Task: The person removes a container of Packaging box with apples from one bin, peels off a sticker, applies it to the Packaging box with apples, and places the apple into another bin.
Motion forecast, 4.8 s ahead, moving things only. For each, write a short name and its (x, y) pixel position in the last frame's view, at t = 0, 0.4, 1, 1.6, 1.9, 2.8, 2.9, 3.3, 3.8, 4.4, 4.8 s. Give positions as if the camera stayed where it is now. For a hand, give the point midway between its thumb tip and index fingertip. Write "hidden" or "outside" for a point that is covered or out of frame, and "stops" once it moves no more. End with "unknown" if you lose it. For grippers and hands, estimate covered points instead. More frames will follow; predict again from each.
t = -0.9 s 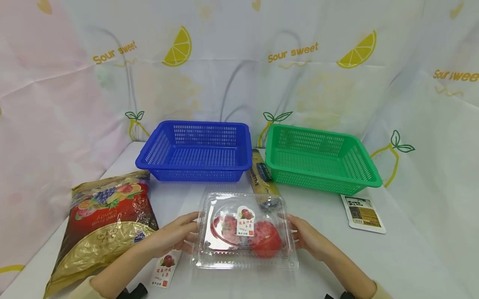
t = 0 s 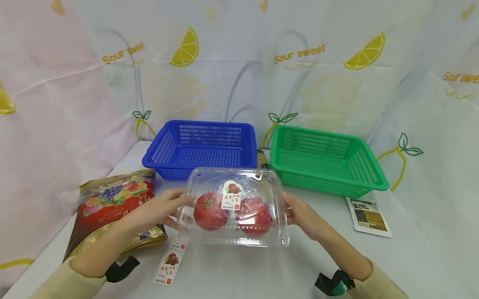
clear plastic box of red apples: (233, 208) (221, 183) (208, 155) (203, 141) (203, 135) (206, 138) (207, 140) (208, 142) (206, 147) (205, 151) (205, 151)
left hand: (189, 194) (176, 170) (165, 142) (161, 127) (165, 123) (172, 129) (173, 130) (175, 135) (174, 141) (173, 145) (173, 145)
right hand: (271, 197) (259, 171) (246, 146) (238, 132) (237, 127) (233, 133) (233, 133) (232, 137) (228, 143) (224, 152) (224, 153)

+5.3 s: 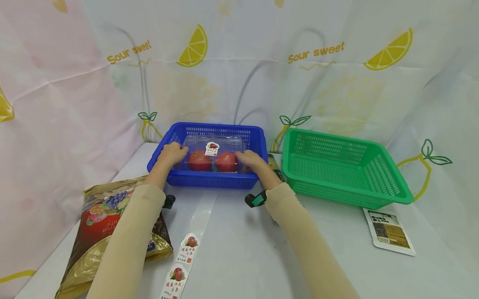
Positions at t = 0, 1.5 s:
right hand: (234, 157) (237, 142)

